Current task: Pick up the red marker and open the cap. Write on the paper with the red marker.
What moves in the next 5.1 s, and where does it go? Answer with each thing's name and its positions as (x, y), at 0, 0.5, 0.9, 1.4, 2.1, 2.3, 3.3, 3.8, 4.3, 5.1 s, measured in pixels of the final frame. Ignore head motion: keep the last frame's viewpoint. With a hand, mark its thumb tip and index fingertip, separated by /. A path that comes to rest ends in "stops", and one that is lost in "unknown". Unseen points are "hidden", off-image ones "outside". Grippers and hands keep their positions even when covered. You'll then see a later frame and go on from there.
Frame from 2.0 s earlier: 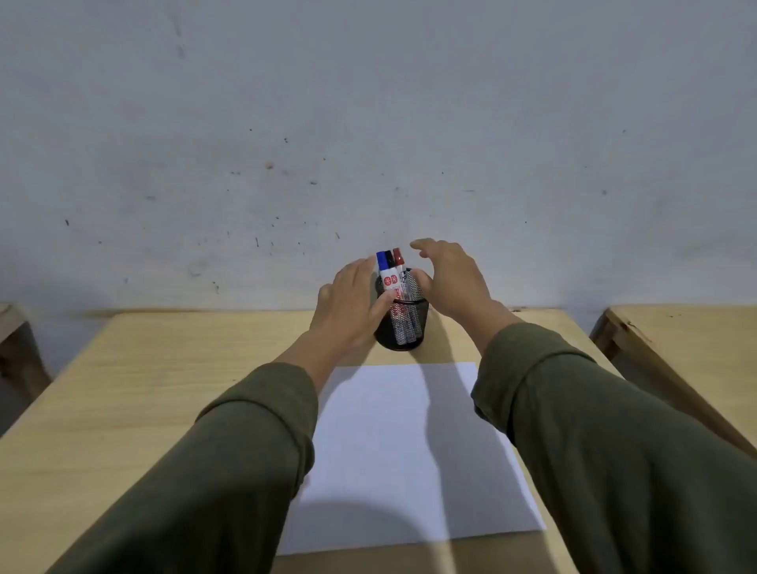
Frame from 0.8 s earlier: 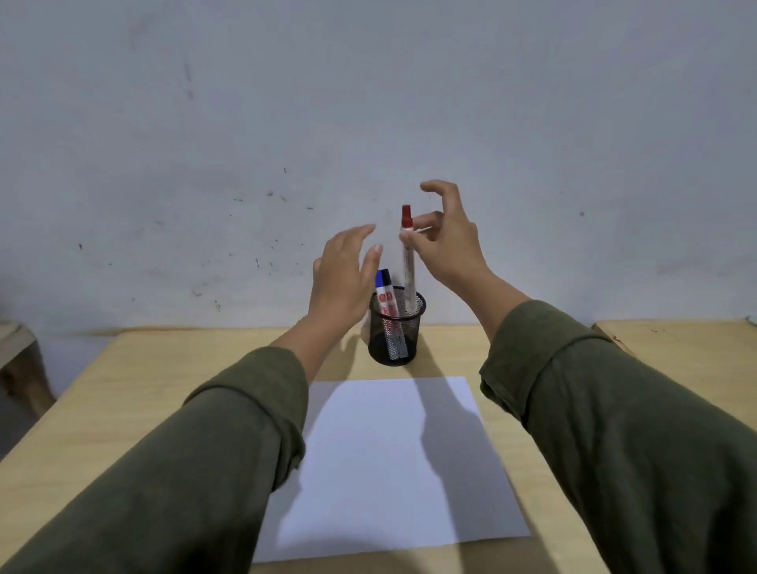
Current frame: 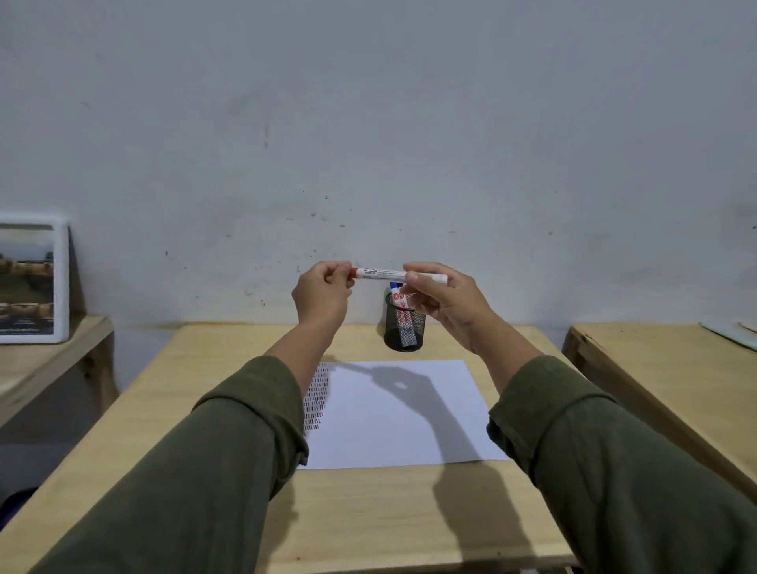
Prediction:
red marker: (393, 275) (425, 276) (422, 276) (416, 281) (384, 323) (377, 329) (355, 398) (351, 402) (351, 403) (378, 345)
red marker cap: (351, 272) (375, 270) (373, 274) (367, 277) hidden hidden (288, 376) (288, 376) (288, 376) (310, 346)
left hand: (344, 260)/(349, 266) (368, 269)/(375, 259) (366, 267)/(377, 272) (362, 268)/(370, 276) (293, 353)/(296, 345) (290, 366)/(294, 357) (301, 439)/(273, 399) (302, 440)/(271, 399) (302, 442)/(271, 399) (298, 367)/(300, 361)
right hand: (407, 280)/(402, 272) (406, 265)/(398, 266) (404, 269)/(395, 269) (399, 272)/(390, 272) (366, 319)/(361, 315) (358, 326)/(357, 324) (329, 406)/(327, 414) (322, 414)/(325, 422) (324, 416)/(327, 424) (351, 347)/(350, 347)

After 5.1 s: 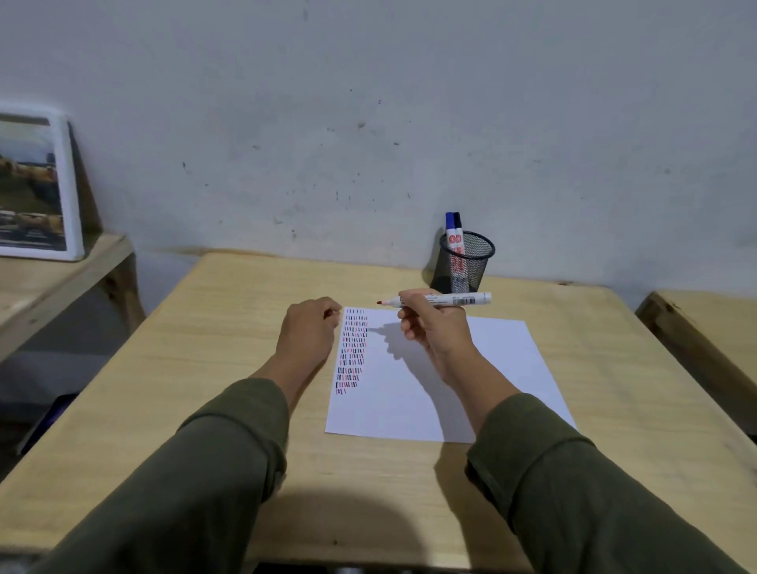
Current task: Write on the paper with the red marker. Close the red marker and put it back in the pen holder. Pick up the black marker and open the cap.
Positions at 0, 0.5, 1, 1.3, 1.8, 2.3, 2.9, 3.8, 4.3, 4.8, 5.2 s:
red marker: (435, 299) (445, 275) (462, 273) (480, 270) (454, 261) (504, 233) (488, 220) (465, 245) stops
black marker: (461, 251) (461, 251) (461, 251) (461, 251) (461, 251) (461, 251) (461, 251) (471, 239) (494, 196) (486, 237) (447, 251)
red marker cap: (352, 293) (369, 273) (398, 270) (410, 267) (389, 245) (486, 192) (481, 197) (467, 212) (459, 219) stops
black marker cap: (458, 220) (458, 220) (458, 220) (458, 220) (458, 220) (458, 220) (458, 220) (462, 220) (485, 169) (441, 193) (379, 233)
left hand: (333, 313)/(336, 306) (363, 262)/(364, 266) (393, 252)/(394, 265) (407, 249)/(403, 259) (387, 229)/(376, 222) (454, 208)/(451, 206) (462, 242)/(444, 224) (461, 243)/(447, 231) (453, 204)/(439, 196) (440, 192)/(444, 185) (387, 217)/(389, 234)
right hand: (401, 298)/(400, 299) (406, 271)/(405, 268) (415, 271)/(412, 266) (426, 263)/(422, 266) (475, 244)/(452, 250) (483, 238)/(498, 188) (479, 223)/(479, 182) (464, 232)/(459, 209) (483, 186)/(508, 156) (449, 207)/(465, 184) (461, 236)/(452, 233)

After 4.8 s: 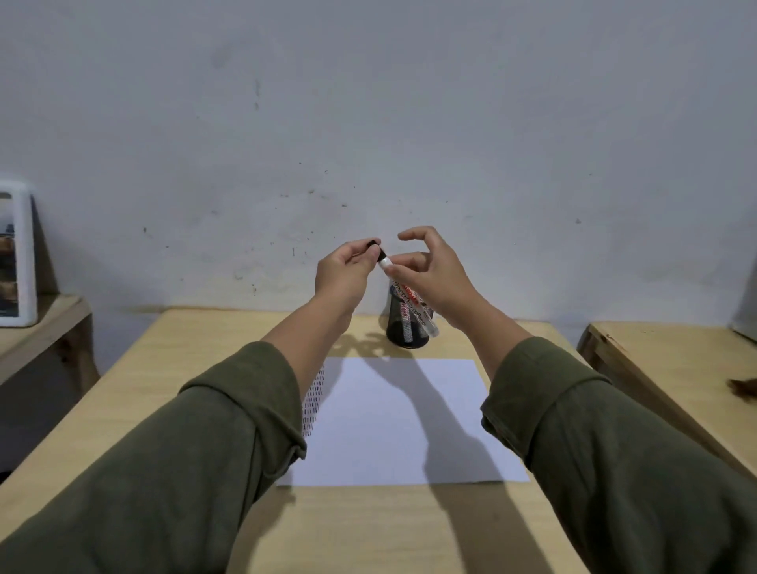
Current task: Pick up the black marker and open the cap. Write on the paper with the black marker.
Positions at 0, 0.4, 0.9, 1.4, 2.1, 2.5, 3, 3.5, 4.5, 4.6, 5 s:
black marker: (406, 291) (357, 326) (382, 344) (392, 344) (366, 350) (351, 348) (346, 365) (325, 436) (326, 442) (326, 442) (339, 414)
black marker cap: (377, 251) (321, 291) (339, 291) (348, 296) (259, 332) (276, 352) (279, 361) stops
left hand: (376, 250)/(381, 243) (328, 275)/(330, 289) (333, 279)/(341, 277) (342, 280)/(347, 293) (266, 330)/(266, 321) (283, 358)/(284, 348) (283, 370)/(262, 349) (292, 447)/(269, 403) (293, 449)/(269, 402) (294, 449)/(268, 402) (284, 402)/(266, 375)
right hand: (383, 263)/(398, 242) (389, 289)/(384, 287) (392, 285)/(382, 290) (378, 299)/(371, 292) (374, 314)/(368, 312) (362, 326)/(356, 323) (352, 347)/(344, 343) (323, 412)/(322, 412) (322, 421)/(323, 429) (323, 421)/(323, 429) (335, 383)/(336, 387)

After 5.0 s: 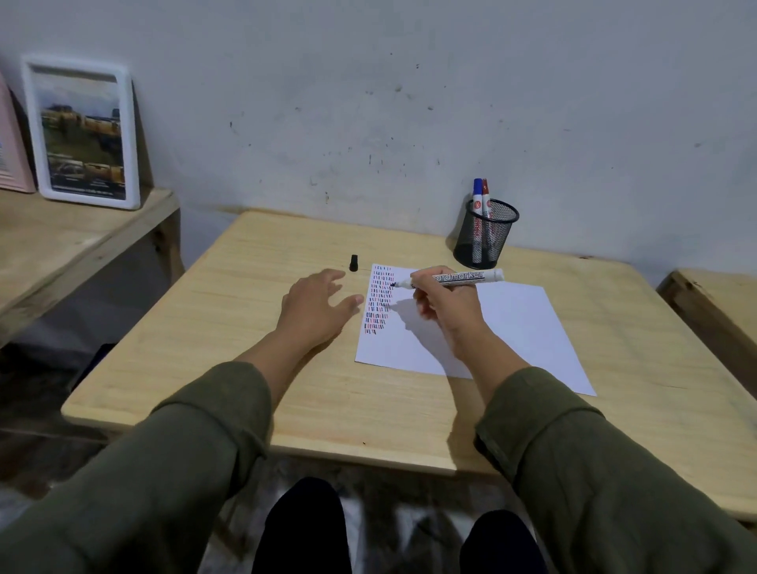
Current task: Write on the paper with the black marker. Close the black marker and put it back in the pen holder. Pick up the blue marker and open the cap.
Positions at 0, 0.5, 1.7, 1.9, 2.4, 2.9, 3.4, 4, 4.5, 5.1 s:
black marker: (447, 279) (466, 222) (515, 192) (529, 189) (513, 181) (538, 136) (506, 171) (497, 192) stops
blue marker: (478, 219) (478, 219) (478, 219) (478, 219) (478, 219) (478, 219) (478, 219) (482, 211) (495, 187) (508, 190)
black marker cap: (354, 263) (355, 256) (441, 217) (452, 212) (438, 188) (522, 120) (489, 165) (485, 185) stops
blue marker cap: (478, 186) (478, 186) (478, 186) (478, 186) (478, 186) (478, 186) (478, 186) (477, 188) (497, 172) (476, 154)
left hand: (362, 295)/(343, 272) (360, 258)/(364, 254) (440, 203)/(443, 218) (450, 204)/(453, 207) (435, 184)/(436, 177) (473, 181)/(465, 176) (484, 205)/(470, 196) (483, 208)/(473, 199) (481, 201)/(468, 196) (483, 146)/(485, 139)
right hand: (413, 281)/(416, 283) (431, 239)/(431, 240) (458, 215)/(460, 213) (468, 208)/(471, 210) (508, 188)/(481, 195) (510, 174)/(526, 148) (485, 208)/(491, 147) (485, 202)/(478, 174) (490, 186)/(502, 158) (481, 163)/(500, 144)

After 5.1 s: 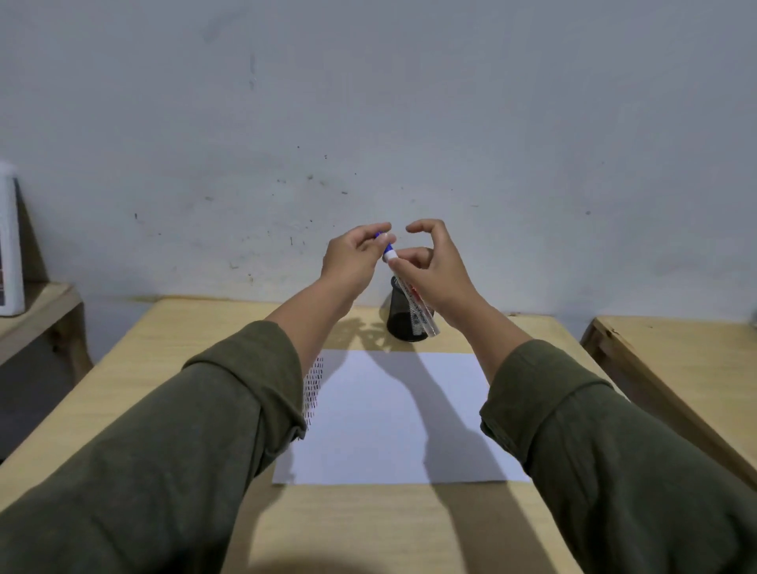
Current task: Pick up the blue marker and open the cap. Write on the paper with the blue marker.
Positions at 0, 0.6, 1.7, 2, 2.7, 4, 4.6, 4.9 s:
blue marker: (410, 288) (409, 358) (384, 347) (375, 368) (334, 398) (325, 450) (333, 443) (343, 409)
blue marker cap: (384, 244) (355, 290) (335, 295) (294, 305) (260, 382) (262, 390) (262, 390) (264, 381)
left hand: (389, 236)/(393, 227) (363, 265)/(356, 285) (330, 273)/(337, 293) (288, 282)/(295, 294) (267, 384)/(267, 376) (294, 447)/(258, 397) (274, 408)/(252, 370) (263, 386)/(274, 370)
right hand: (388, 255)/(405, 234) (400, 281)/(387, 286) (373, 289)/(368, 296) (371, 306)/(365, 304) (345, 350)/(340, 343) (327, 414)/(327, 425) (336, 399)/(334, 408) (342, 377)/(340, 384)

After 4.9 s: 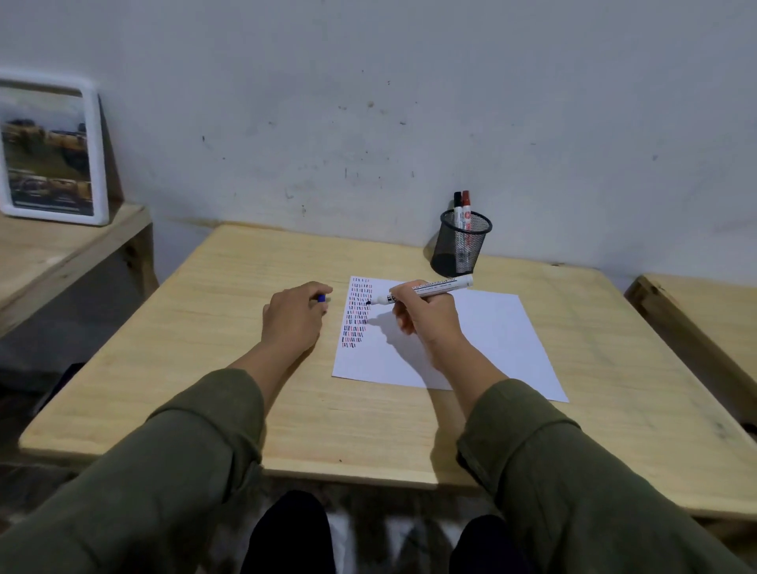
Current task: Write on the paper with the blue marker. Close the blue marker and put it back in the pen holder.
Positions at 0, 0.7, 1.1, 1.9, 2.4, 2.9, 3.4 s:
blue marker: (421, 290) (455, 238) (452, 238) (439, 223) (466, 212) (470, 188) (456, 218)
blue marker cap: (321, 297) (387, 243) (402, 242) (391, 216) (470, 163) (478, 153) (455, 185)
left hand: (320, 301)/(329, 289) (381, 240)/(385, 238) (398, 234)/(404, 240) (386, 209)/(391, 202) (446, 186)/(445, 178) (458, 218)/(447, 205) (458, 221)/(447, 208)
right hand: (395, 295)/(394, 300) (425, 235)/(420, 234) (424, 238)/(418, 234) (457, 209)/(435, 213) (466, 210)/(474, 177) (472, 193)/(480, 135) (456, 219)/(450, 174)

